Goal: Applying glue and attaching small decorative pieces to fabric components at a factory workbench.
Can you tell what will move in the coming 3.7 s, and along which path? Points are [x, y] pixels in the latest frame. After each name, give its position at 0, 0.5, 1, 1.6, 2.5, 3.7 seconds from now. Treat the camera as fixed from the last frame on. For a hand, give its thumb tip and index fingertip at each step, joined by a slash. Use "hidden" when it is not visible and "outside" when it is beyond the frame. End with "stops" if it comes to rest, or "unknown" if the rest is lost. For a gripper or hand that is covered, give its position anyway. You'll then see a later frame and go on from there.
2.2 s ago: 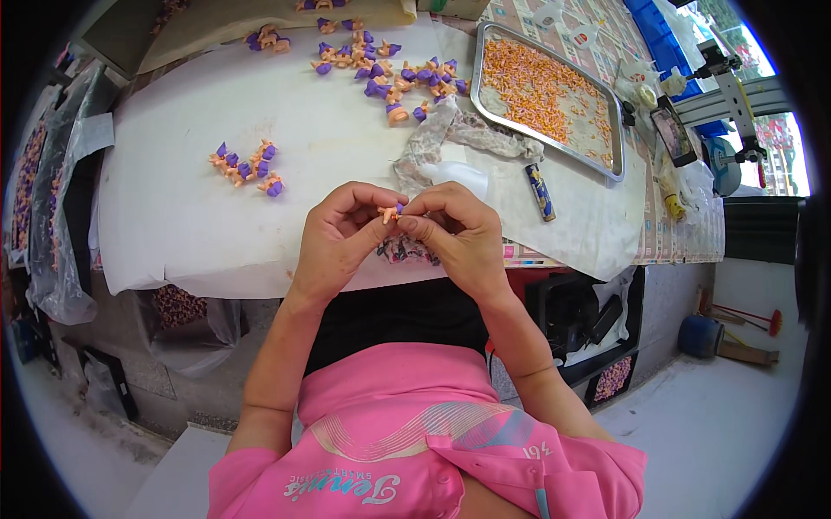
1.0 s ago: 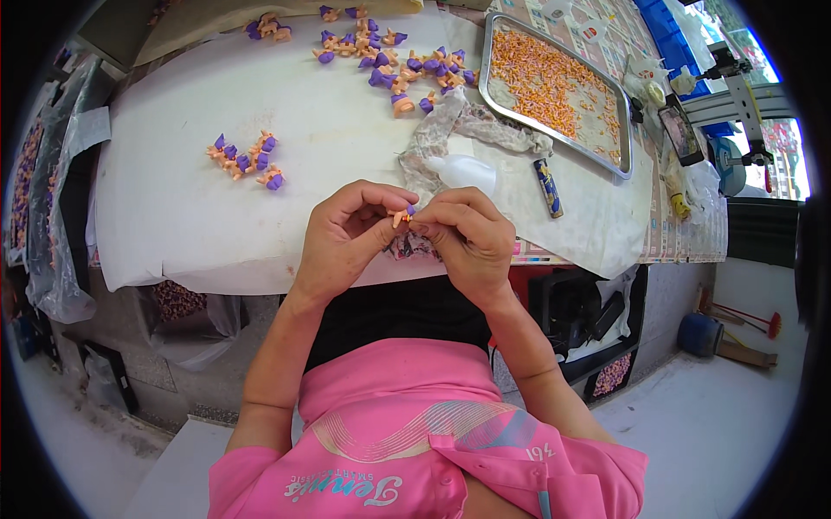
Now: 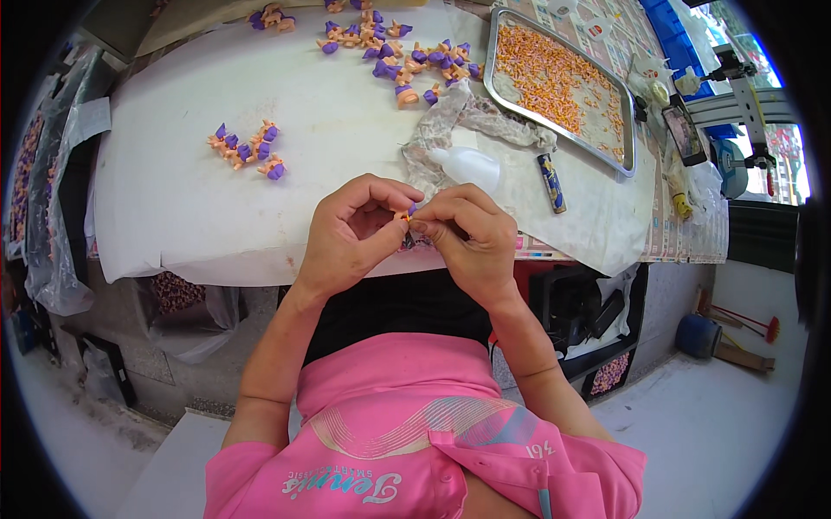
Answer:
small doll with purple hair: [405, 214] [405, 217] [402, 219] [400, 219] [308, 170] [291, 163]
white plastic glue bottle: [471, 166] [471, 166] [471, 166] [471, 166] [488, 163] [536, 187]
left hand: [403, 222]/[406, 204] [401, 222]/[405, 211] [399, 228]/[403, 217] [406, 224]/[407, 209] [320, 168]/[323, 155] [350, 58]/[353, 38]
right hand: [421, 222]/[420, 214] [418, 229]/[421, 219] [415, 227]/[420, 217] [421, 227]/[423, 212] [489, 176]/[506, 144] [519, 207]/[544, 169]

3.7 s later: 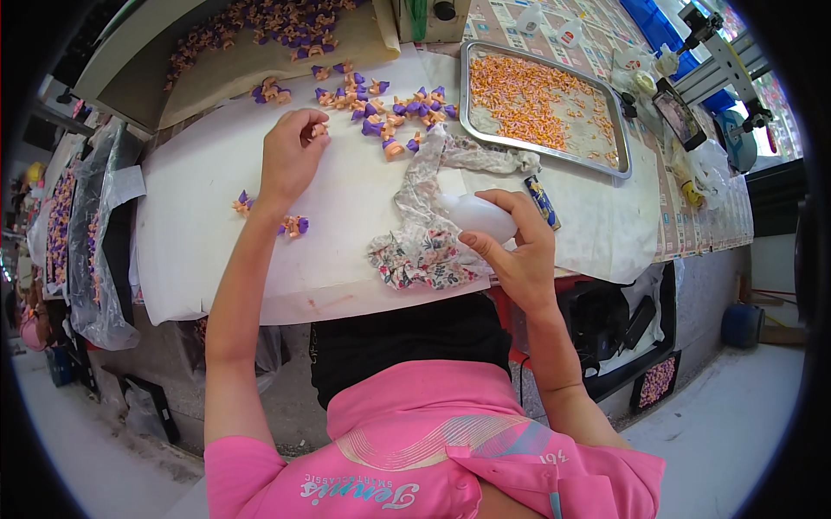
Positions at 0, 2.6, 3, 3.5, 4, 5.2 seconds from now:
small doll with purple hair: [318, 130] [384, 237] [387, 234] [384, 235] [394, 226] [375, 238]
white plastic glue bottle: [482, 218] [479, 233] [463, 212] [469, 198] stops
left hand: [323, 137]/[322, 120] [381, 243]/[375, 227] [396, 235]/[389, 222] [391, 238]/[386, 225] [416, 227]/[411, 211] [375, 241]/[371, 225]
right hand: [460, 239]/[481, 202] [442, 248]/[461, 222] [471, 206]/[474, 190] [495, 110]/[492, 102] [502, 96]/[501, 94] [439, 204]/[433, 207]

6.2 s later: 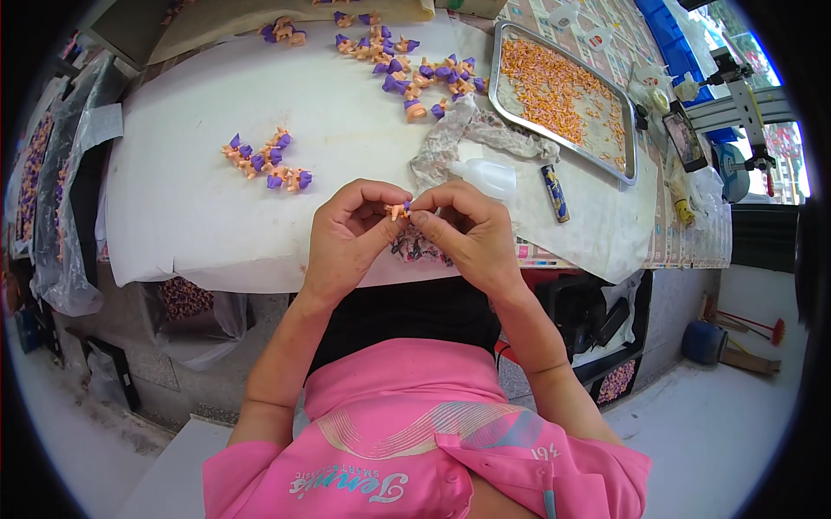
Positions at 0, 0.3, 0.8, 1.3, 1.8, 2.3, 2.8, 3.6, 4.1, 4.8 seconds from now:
small doll with purple hair: [399, 210] [402, 212] [401, 218] [402, 222] [399, 223] [402, 219] [362, 200] [331, 176] stops
small doll with purple hair: [271, 32] [271, 32] [271, 32] [271, 32] [271, 32] [271, 32] [271, 32] [271, 32] [296, 57] [325, 94]
small doll with purple hair: [283, 27] [283, 27] [283, 27] [283, 27] [283, 27] [283, 27] [283, 27] [283, 27] [317, 41] [353, 64]
small doll with purple hair: [297, 36] [297, 36] [297, 36] [297, 36] [297, 36] [297, 36] [297, 36] [297, 36] [326, 53] [366, 73]
white plastic glue bottle: [488, 178] [488, 178] [488, 178] [488, 178] [488, 178] [488, 178] [488, 178] [498, 179] [495, 182] [526, 198]
left hand: [404, 218]/[402, 196] [404, 216]/[404, 199] [403, 229]/[403, 207] [402, 230]/[404, 213] [399, 230]/[402, 217] [406, 226]/[409, 212] [369, 201]/[373, 186] [294, 22]/[287, 1] [348, 40]/[342, 15] [361, 76]/[369, 59]
right hand: [416, 222]/[416, 211] [418, 219]/[418, 211] [416, 224]/[418, 218] [414, 227]/[416, 219] [416, 228]/[415, 213] [425, 223]/[423, 212] [502, 198]/[502, 189] [531, 175]/[543, 151] [525, 189]/[542, 158] [553, 208]/[561, 184]

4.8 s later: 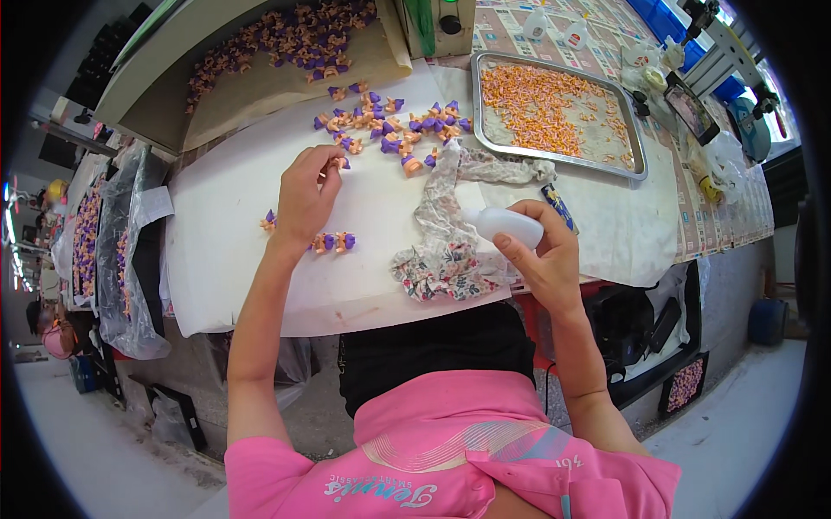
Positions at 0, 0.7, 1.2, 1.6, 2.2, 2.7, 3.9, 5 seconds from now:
small doll with purple hair: [339, 162] [423, 235] [427, 239] [426, 240] [427, 242] [423, 239] [415, 276] [428, 280]
white plastic glue bottle: [509, 227] [508, 252] [502, 253] [498, 253] [504, 254] [514, 242] [484, 211] [484, 211]
left hand: [335, 168]/[337, 153] [413, 243]/[417, 228] [416, 245]/[419, 232] [414, 244]/[418, 233] [416, 245]/[420, 234] [413, 243]/[416, 232] [408, 278]/[414, 263] [414, 288]/[421, 275]
right hand: [494, 241]/[505, 216] [478, 268]/[498, 237] [468, 269]/[489, 239] [464, 268]/[483, 238] [468, 267]/[488, 238] [480, 254]/[499, 229] [489, 111]/[495, 106] [437, 291]/[438, 280]

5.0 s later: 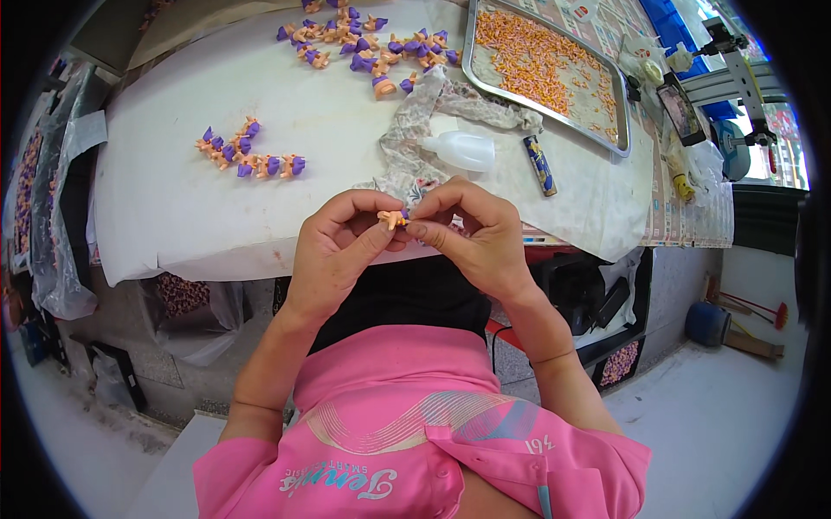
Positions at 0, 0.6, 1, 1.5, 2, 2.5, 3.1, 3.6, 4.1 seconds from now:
small doll with purple hair: [393, 218] [402, 231] [409, 238] [407, 244] [405, 248] [388, 227] [307, 152] [310, 161] [310, 161]
small doll with purple hair: [306, 53] [306, 53] [306, 53] [306, 53] [306, 53] [306, 53] [306, 53] [318, 56] [359, 144]
white plastic glue bottle: [465, 151] [465, 151] [465, 151] [465, 151] [465, 151] [465, 151] [465, 151] [470, 154] [501, 184]
tiny orange decorative piece: [405, 223] [414, 235] [419, 240] [419, 245] [416, 248] hidden hidden hidden hidden
left hand: [388, 222]/[398, 205] [398, 233]/[408, 215] [406, 241]/[417, 222] [413, 248]/[424, 227] [408, 252]/[421, 234] [405, 237]/[408, 213] [320, 133]/[327, 118] [332, 43]/[342, 28] [380, 134]/[375, 115]
right hand: [416, 230]/[420, 215] [425, 241]/[436, 229] [428, 246]/[443, 235] [427, 250]/[446, 243] [425, 253]/[442, 241] [427, 237]/[437, 220] [480, 202]/[486, 190] [493, 150]/[508, 121] [491, 192]/[513, 157]

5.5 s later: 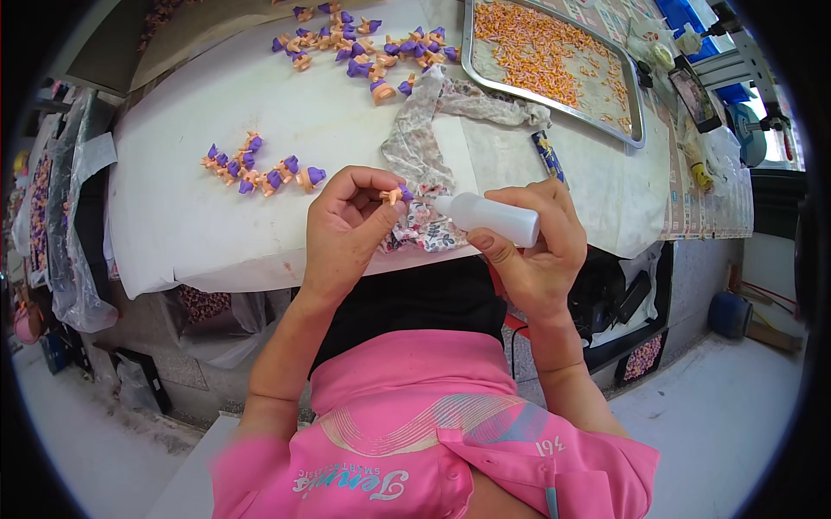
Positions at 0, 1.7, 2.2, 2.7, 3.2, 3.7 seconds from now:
small doll with purple hair: [396, 195] hidden [399, 192] [397, 198] [410, 216] [416, 224]
tiny orange decorative piece: hidden hidden hidden [426, 197] [415, 226] [422, 233]

